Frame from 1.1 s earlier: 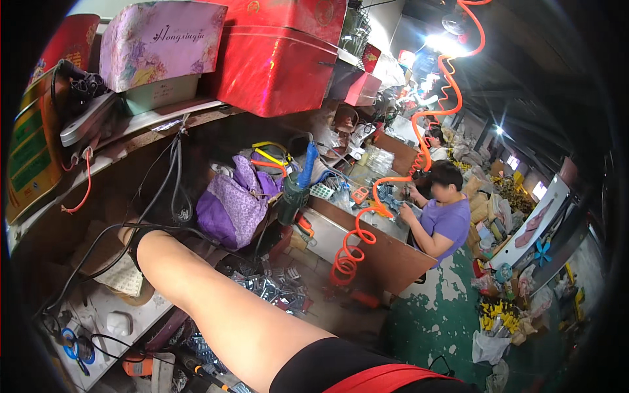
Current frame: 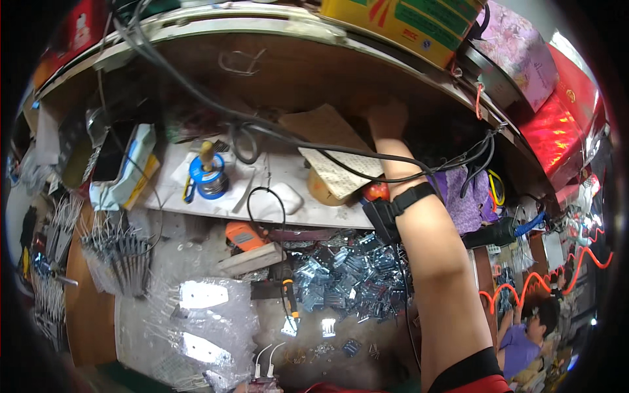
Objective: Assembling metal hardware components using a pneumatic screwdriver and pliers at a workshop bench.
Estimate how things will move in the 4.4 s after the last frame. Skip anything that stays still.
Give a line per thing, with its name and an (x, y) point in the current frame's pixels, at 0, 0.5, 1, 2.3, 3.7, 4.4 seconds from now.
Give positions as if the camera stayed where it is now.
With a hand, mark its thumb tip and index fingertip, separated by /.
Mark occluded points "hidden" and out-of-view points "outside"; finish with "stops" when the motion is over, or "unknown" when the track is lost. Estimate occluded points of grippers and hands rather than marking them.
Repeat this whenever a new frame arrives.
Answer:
bundle of yellow rubber bands: (366, 104) (366, 222) (292, 359) hidden (283, 345) (283, 345)
bubble-wrapped heating plate with two white wires: (263, 386) outside outside hidden outside outside
left hand: outside/(271, 380) outside outside (296, 345)/(294, 343) outside/(296, 380) outside/(290, 373)
right hand: (359, 104)/(367, 101) (376, 224)/(372, 210) (293, 356)/(287, 352) outside (362, 383)/(361, 378) (362, 334)/(366, 328)

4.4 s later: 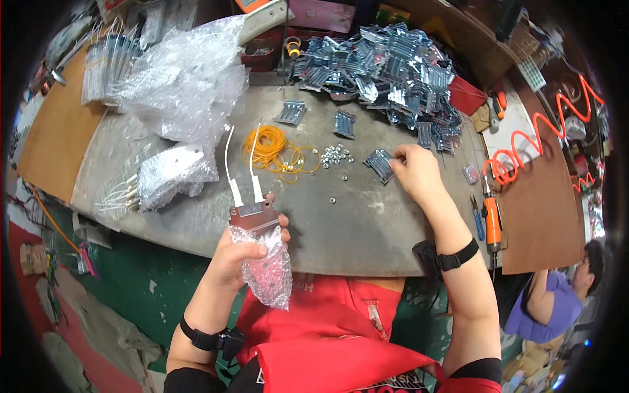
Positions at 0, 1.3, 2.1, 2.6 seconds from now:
bubble-wrapped heating plate with two white wires: (261, 251) (325, 255) (355, 232) (360, 234)
ribbed metal bracket: (380, 165) (342, 206) (351, 195) (363, 194)
left hand: (264, 253)/(270, 198) (326, 264)/(355, 238) (342, 187)/(367, 214) (349, 193)/(370, 217)
right hand: (392, 164)/(397, 158) (362, 218)/(359, 190) (444, 242)/(450, 212) (419, 186)/(423, 177)

